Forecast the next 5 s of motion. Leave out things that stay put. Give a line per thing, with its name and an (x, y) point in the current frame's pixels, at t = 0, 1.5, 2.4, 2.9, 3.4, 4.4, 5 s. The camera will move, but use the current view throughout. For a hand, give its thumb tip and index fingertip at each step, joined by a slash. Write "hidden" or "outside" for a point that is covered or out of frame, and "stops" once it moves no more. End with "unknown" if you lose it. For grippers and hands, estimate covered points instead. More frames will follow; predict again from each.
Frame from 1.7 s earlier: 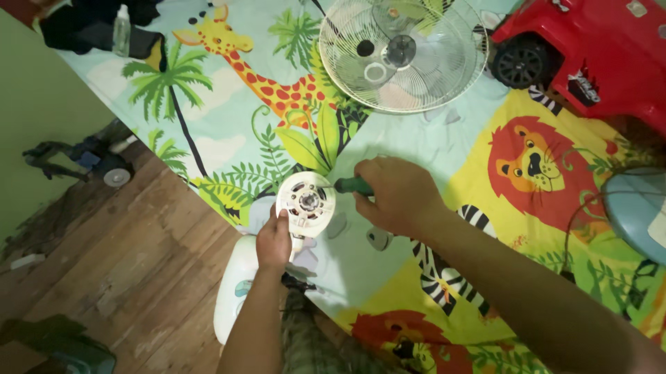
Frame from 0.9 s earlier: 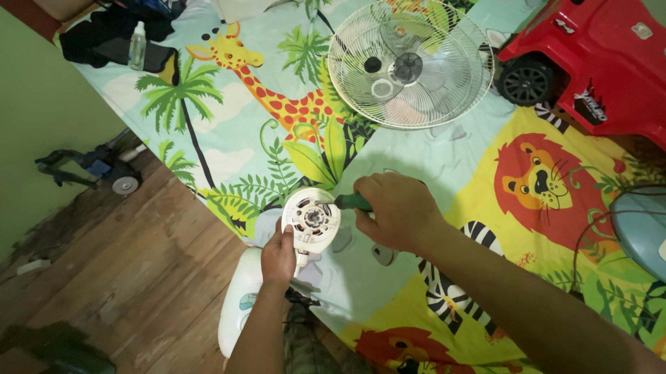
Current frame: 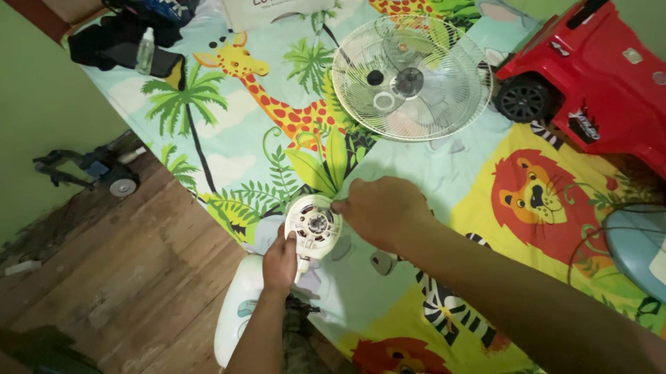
green-handled screwdriver: hidden (369, 184) (359, 182) (346, 192) (347, 184) (330, 190) (335, 188)
left hand: (292, 236)/(287, 226) (300, 225)/(278, 209) (289, 228)/(276, 214) (288, 230)/(275, 215) (287, 231)/(275, 217) (283, 231)/(273, 217) (282, 231)/(273, 218)
right hand: (341, 209)/(366, 202) (369, 194)/(398, 172) (351, 196)/(392, 180) (346, 205)/(358, 170) (341, 196)/(378, 183) (319, 204)/(334, 168) (329, 197)/(348, 165)

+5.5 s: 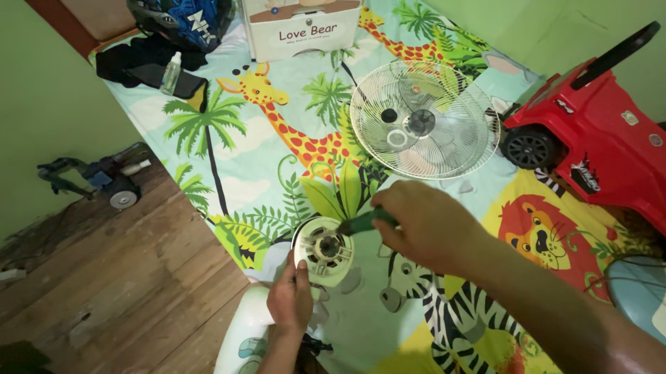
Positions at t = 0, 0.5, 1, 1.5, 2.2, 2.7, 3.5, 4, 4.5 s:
green-handled screwdriver: (359, 223) (348, 230) (342, 233) (336, 233) (336, 227) (322, 232) (324, 228) (323, 224) hidden
left hand: (302, 263)/(294, 250) (302, 264)/(297, 254) (301, 263)/(303, 263) (303, 264)/(305, 272) (306, 262)/(306, 264) (303, 264)/(277, 247) (303, 266)/(279, 249) (302, 262)/(279, 244) (306, 264)/(285, 246)
right hand: (377, 227)/(378, 205) (364, 237)/(363, 220) (350, 241)/(355, 216) (322, 240)/(339, 205) (330, 242)/(356, 214) (323, 244)/(334, 213) (320, 243)/(345, 223) (320, 233)/(326, 204) (314, 229)/(339, 206)

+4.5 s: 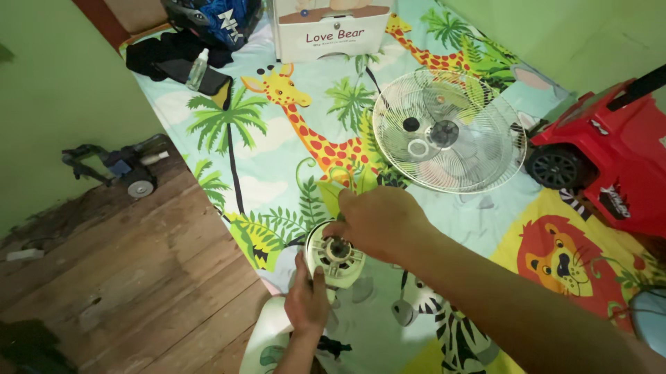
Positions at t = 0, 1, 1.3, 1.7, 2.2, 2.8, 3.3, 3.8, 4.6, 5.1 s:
white fan body with motor housing: (334, 256) (331, 258) (330, 262) (331, 259) (327, 260) (321, 265) (324, 262) (319, 258) (325, 254) (328, 258)
green-handled screwdriver: hidden hidden hidden hidden hidden (321, 236) hidden hidden (387, 212) (437, 284)
right hand: (333, 236)/(359, 214) (326, 236)/(348, 208) (320, 238)/(340, 214) (322, 233)/(343, 210) (322, 232)/(352, 202) (317, 252)/(334, 227) (323, 244)/(327, 218) (323, 246)/(317, 213) (418, 209)/(423, 203) (422, 285)/(438, 283)

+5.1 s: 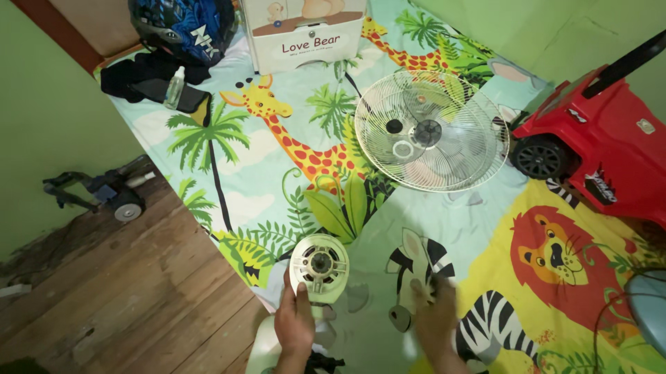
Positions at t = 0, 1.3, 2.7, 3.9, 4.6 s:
white fan body with motor housing: (319, 268) (344, 266) outside hidden (616, 72)
green-handled screwdriver: (432, 286) (442, 322) stops
left hand: (301, 285)/(290, 266) (319, 257)/(306, 253) outside unknown
right hand: (417, 288)/(433, 284) (360, 321)/(364, 301) (503, 264)/(487, 79) unknown

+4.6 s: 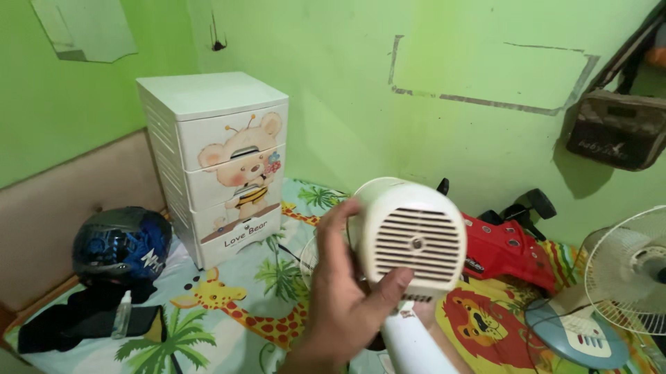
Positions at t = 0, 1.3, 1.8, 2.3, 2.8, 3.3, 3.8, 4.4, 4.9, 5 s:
white fan body with motor housing: (410, 237) (375, 258) (367, 254) (380, 254) (357, 280) (346, 305) (314, 312) (322, 336) (322, 332) (324, 331)
green-handled screwdriver: outside outside outside outside outside outside (487, 302) (448, 311) stops
left hand: (398, 280)/(347, 207) (364, 285)/(346, 262) (364, 304)/(332, 266) (341, 281)/(347, 253) (320, 304)/(337, 292) (314, 331)/(332, 325) (291, 358)/(301, 339) outside/(291, 352) outside/(294, 351) outside/(298, 348)
right hand: (406, 255)/(394, 237) (387, 297)/(376, 285) (404, 285)/(415, 239) (411, 280)/(409, 225) (452, 298)/(448, 283) outside (512, 319)/(506, 295) (489, 313)/(471, 297) (497, 313)/(473, 294) (498, 315)/(473, 294)

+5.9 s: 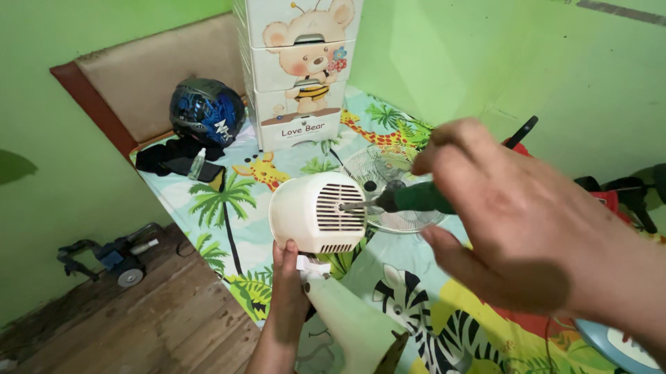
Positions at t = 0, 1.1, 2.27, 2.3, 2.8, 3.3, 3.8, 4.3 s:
white fan body with motor housing: (318, 213) (309, 214) (303, 210) (304, 211) (305, 212) (303, 210) (309, 210) (301, 211)
green-handled screwdriver: (404, 198) (385, 178) (364, 183) (370, 184) (369, 189) (363, 186) (381, 187) (369, 192)
left hand: (291, 240)/(294, 218) (281, 240)/(284, 221) (272, 238)/(285, 221) stops
right hand: (428, 228)/(426, 170) (402, 197)/(437, 151) (391, 200)/(434, 169) (393, 200)/(441, 174) (388, 207)/(430, 158) (403, 207)/(429, 159) (426, 199)/(474, 177) (393, 216)/(425, 175)

